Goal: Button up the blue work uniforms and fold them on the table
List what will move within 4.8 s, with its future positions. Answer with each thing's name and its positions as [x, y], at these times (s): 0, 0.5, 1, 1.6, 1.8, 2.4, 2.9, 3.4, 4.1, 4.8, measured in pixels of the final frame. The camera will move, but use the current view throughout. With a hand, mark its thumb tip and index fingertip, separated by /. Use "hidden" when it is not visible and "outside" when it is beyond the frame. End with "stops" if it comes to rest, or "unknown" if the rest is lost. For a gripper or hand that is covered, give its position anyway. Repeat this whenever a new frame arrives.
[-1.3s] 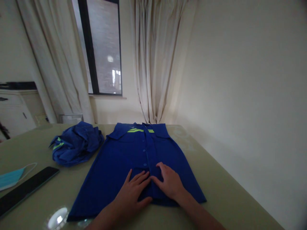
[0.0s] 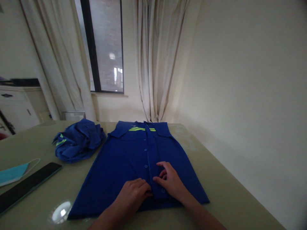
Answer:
blue work shirt with neon stripes: [141, 158] [143, 167] [142, 170] [146, 166] [147, 167] [144, 173] [101, 139] [98, 143] stops
left hand: [149, 193]/[149, 193] [151, 217]/[153, 215] [150, 179]/[151, 180] [149, 151]/[149, 151] [148, 149]/[148, 151] [138, 158]/[148, 155] [85, 139]/[91, 133] [162, 189]/[165, 176] [160, 186]/[160, 180] [150, 175]/[149, 175]
right hand: [155, 178]/[156, 165] [157, 170]/[162, 174] [172, 162]/[169, 153] [168, 169]/[164, 166] [166, 168]/[162, 168] [183, 153]/[181, 154] [175, 155]/[174, 158] [146, 196]/[136, 182] [145, 196]/[134, 185] [144, 206]/[132, 196]

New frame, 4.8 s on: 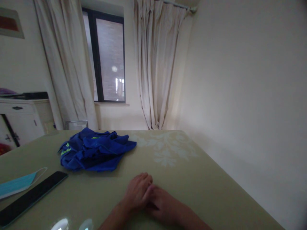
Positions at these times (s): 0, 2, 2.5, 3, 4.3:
blue work shirt with neon stripes: [103, 150] [150, 151] [151, 156] [155, 155] [147, 178]
left hand: [152, 182]/[151, 182] [129, 131]/[128, 125] [139, 166]/[139, 156] [136, 150]/[138, 149] [140, 226]/[141, 190]

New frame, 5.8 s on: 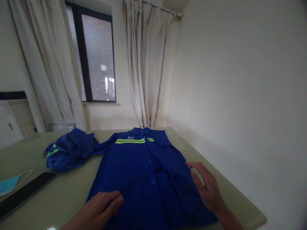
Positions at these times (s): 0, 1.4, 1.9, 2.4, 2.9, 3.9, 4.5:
blue work shirt with neon stripes: [143, 171] [143, 177] [145, 183] [144, 179] [144, 178] [143, 181] [143, 182]
left hand: [120, 201]/[123, 207] outside/[155, 226] [151, 222]/[154, 212] [148, 206]/[151, 208] [145, 193]/[144, 198] [145, 197]/[143, 196] [145, 196]/[145, 194]
right hand: [191, 173]/[186, 165] [194, 188]/[196, 185] [186, 175]/[179, 160] [154, 200]/[149, 200] [155, 183]/[153, 178] [152, 196]/[142, 192] [146, 200]/[143, 197]

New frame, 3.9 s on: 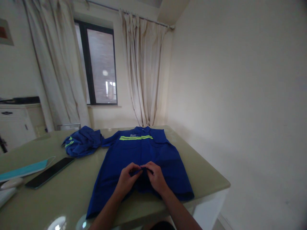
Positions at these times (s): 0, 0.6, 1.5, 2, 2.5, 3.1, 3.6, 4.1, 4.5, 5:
left hand: [142, 170]/[140, 171] [141, 170]/[141, 169] [140, 171]/[141, 170] [141, 172]/[142, 172] [141, 172]/[141, 174] [108, 202]/[115, 191] [127, 189]/[134, 186] [137, 170]/[142, 164] [143, 170]/[146, 170] [143, 171]/[145, 170]
right hand: [147, 170]/[139, 166] [142, 171]/[140, 170] [144, 170]/[144, 171] [147, 167]/[148, 169] [142, 177]/[144, 177] [176, 187]/[168, 186] [152, 180]/[155, 179] [153, 169]/[152, 165] [154, 170]/[151, 167] [149, 169]/[148, 169]

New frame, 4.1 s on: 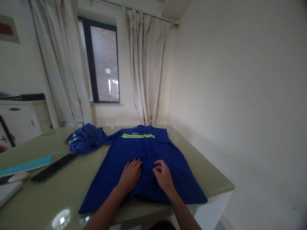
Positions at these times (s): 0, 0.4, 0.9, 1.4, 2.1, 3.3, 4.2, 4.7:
blue work shirt with neon stripes: [143, 160] [144, 159] [144, 160] [144, 160] [144, 160] [144, 160] [144, 160] [142, 166]
left hand: [139, 169]/[144, 163] [144, 169]/[147, 168] [144, 170]/[146, 169] [144, 169]/[147, 169] [143, 168]/[146, 168] [146, 169]/[148, 166] [142, 169]/[145, 162] [143, 180]/[142, 168]
right hand: [155, 168]/[154, 164] [156, 169]/[153, 166] [151, 168]/[149, 168] [150, 169]/[148, 168] [150, 169]/[148, 168] [151, 166]/[149, 166] [154, 170]/[150, 168] [149, 166]/[149, 166]

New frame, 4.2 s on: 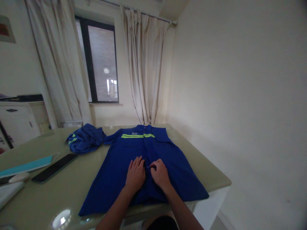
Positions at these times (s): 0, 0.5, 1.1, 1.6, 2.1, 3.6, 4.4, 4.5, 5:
blue work shirt with neon stripes: [144, 159] [142, 165] [142, 165] [141, 167] [141, 168] stops
left hand: [142, 168]/[145, 161] [143, 178]/[143, 166] [144, 162]/[146, 157] [142, 164]/[144, 165] [142, 162]/[145, 163] [143, 163]/[145, 164] [142, 163]/[145, 164] [143, 162]/[145, 163] [144, 161]/[144, 162]
right hand: [154, 168]/[150, 167] [149, 164]/[149, 164] [149, 164]/[148, 162] [148, 163]/[148, 164] [148, 162]/[147, 162] [147, 162]/[147, 162] [147, 161]/[146, 164] [148, 160]/[146, 163] [146, 163]/[144, 162]

